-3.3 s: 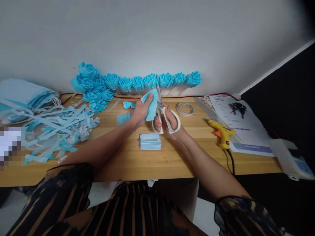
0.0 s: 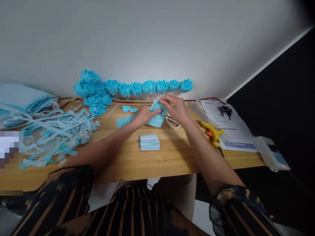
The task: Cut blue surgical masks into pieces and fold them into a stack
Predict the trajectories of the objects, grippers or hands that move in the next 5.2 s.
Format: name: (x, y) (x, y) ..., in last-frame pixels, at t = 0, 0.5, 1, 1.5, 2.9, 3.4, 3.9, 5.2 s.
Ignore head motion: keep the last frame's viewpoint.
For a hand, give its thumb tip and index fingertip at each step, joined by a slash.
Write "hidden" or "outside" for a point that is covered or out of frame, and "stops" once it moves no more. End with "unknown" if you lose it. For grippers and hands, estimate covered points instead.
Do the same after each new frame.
blue mask piece: (157, 113) (162, 108) (163, 107) (162, 109) (156, 111) (158, 110) (161, 111) (157, 106)
left hand: (162, 110)/(157, 113) (153, 105)/(150, 107) (155, 102)/(151, 104) (154, 102)/(154, 104) (151, 104)/(153, 104) (158, 104)/(155, 104) (158, 106)/(158, 104) (156, 103)/(151, 107)
right hand: (160, 101)/(157, 103) (173, 102)/(171, 104) (175, 101)/(173, 104) (173, 102)/(171, 104) (166, 109)/(161, 109) (168, 107)/(163, 102) (163, 110)/(164, 110) (163, 106)/(165, 99)

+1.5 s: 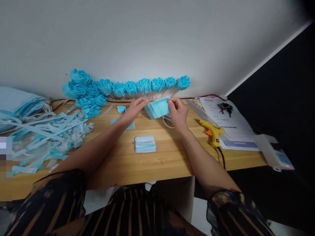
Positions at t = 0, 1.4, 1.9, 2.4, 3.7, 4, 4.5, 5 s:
blue mask piece: (158, 108) (152, 111) (154, 110) (158, 110) (152, 105) (150, 104) (154, 103) (154, 107)
left hand: (149, 101)/(150, 103) (147, 104)/(148, 104) (153, 104)/(151, 103) (154, 105)/(154, 103) (151, 103)/(146, 107) (149, 102)/(145, 106) (155, 108)/(151, 106) (156, 109)/(152, 109)
right hand: (169, 101)/(167, 103) (162, 108)/(157, 109) (164, 107)/(159, 101) (160, 109)/(161, 110) (158, 106)/(160, 97) (155, 111)/(156, 104) (158, 106)/(157, 104) (162, 104)/(160, 105)

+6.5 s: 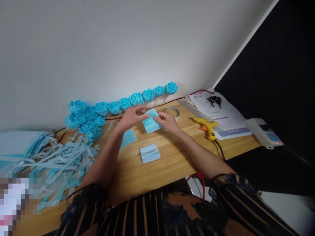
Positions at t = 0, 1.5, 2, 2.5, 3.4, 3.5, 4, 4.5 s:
blue mask piece: (151, 121) (148, 112) (149, 113) (147, 115) (147, 118) (147, 118) (153, 120) (153, 116)
left hand: (151, 116)/(150, 110) (143, 108)/(139, 108) (143, 111)/(140, 111) (134, 112)/(137, 114) (136, 111)/(139, 112) (138, 111)/(141, 109) (146, 112)/(147, 102) (149, 113)/(147, 112)
right hand: (153, 117)/(158, 121) (156, 113)/(158, 114) (158, 111)/(159, 113) (161, 114)/(158, 115) (153, 118)/(155, 124) (153, 118)/(153, 123) (154, 117)/(152, 118) (158, 113)/(156, 112)

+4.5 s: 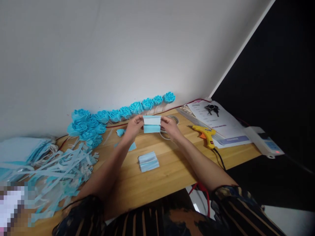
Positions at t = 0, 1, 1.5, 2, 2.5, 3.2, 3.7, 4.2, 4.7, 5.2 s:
blue mask piece: (152, 124) (150, 123) (152, 127) (156, 129) (155, 118) (154, 118) (150, 125) (149, 129) (146, 133) (152, 127)
left hand: (148, 121)/(146, 120) (149, 119)/(148, 122) (155, 123)/(153, 125) (156, 128)/(153, 132) (147, 119)/(142, 123) (146, 117)/(143, 119) (142, 125)/(139, 129) (138, 133)/(136, 135) (138, 134)/(134, 138) (128, 131)/(128, 131)
right hand: (157, 122)/(156, 120) (153, 125)/(150, 120) (156, 121)/(156, 122) (158, 120)/(158, 121) (165, 114)/(165, 116) (163, 116)/(163, 115) (161, 117)/(161, 121) (158, 120)/(159, 123) (156, 122)/(157, 125) (161, 117)/(162, 120)

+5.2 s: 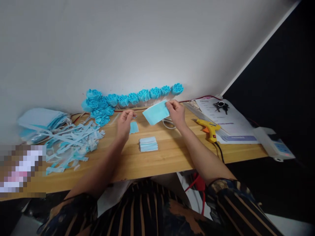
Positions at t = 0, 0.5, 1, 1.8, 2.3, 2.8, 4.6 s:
blue mask piece: (156, 113) (155, 117) (158, 115) (150, 111) (151, 110) (136, 108) (145, 114)
thin blue mask layer: hidden hidden hidden hidden hidden (156, 107) (150, 128)
thin white mask layer: hidden hidden hidden hidden hidden (135, 108) (144, 113)
left hand: (134, 112)/(134, 113) (156, 114)/(155, 112) (159, 118)/(156, 118) (141, 108)/(139, 112) (141, 108)/(140, 112) (130, 101)/(128, 107) unknown
right hand: (166, 103)/(166, 108) (161, 105)/(159, 110) (161, 105)/(162, 108) (160, 107)/(161, 109) (161, 107)/(161, 110) (165, 105)/(164, 108) (149, 119)/(145, 119)

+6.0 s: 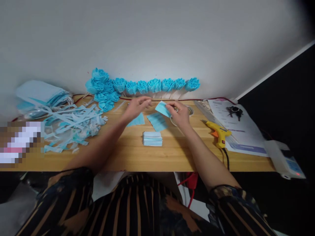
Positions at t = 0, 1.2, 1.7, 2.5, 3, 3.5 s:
blue mask piece: (163, 109) (168, 105) (162, 112) (162, 109) (162, 111) (162, 113)
left hand: (151, 103)/(152, 106) (153, 106)/(156, 103) (161, 104)/(159, 107) (159, 104)/(157, 106) (159, 106)/(161, 102) (158, 109)/(160, 111)
right hand: (166, 106)/(164, 108) (173, 102)/(171, 103) (165, 106)/(163, 107) (166, 106)/(165, 107) (165, 107)/(163, 109) (161, 110)/(160, 112)

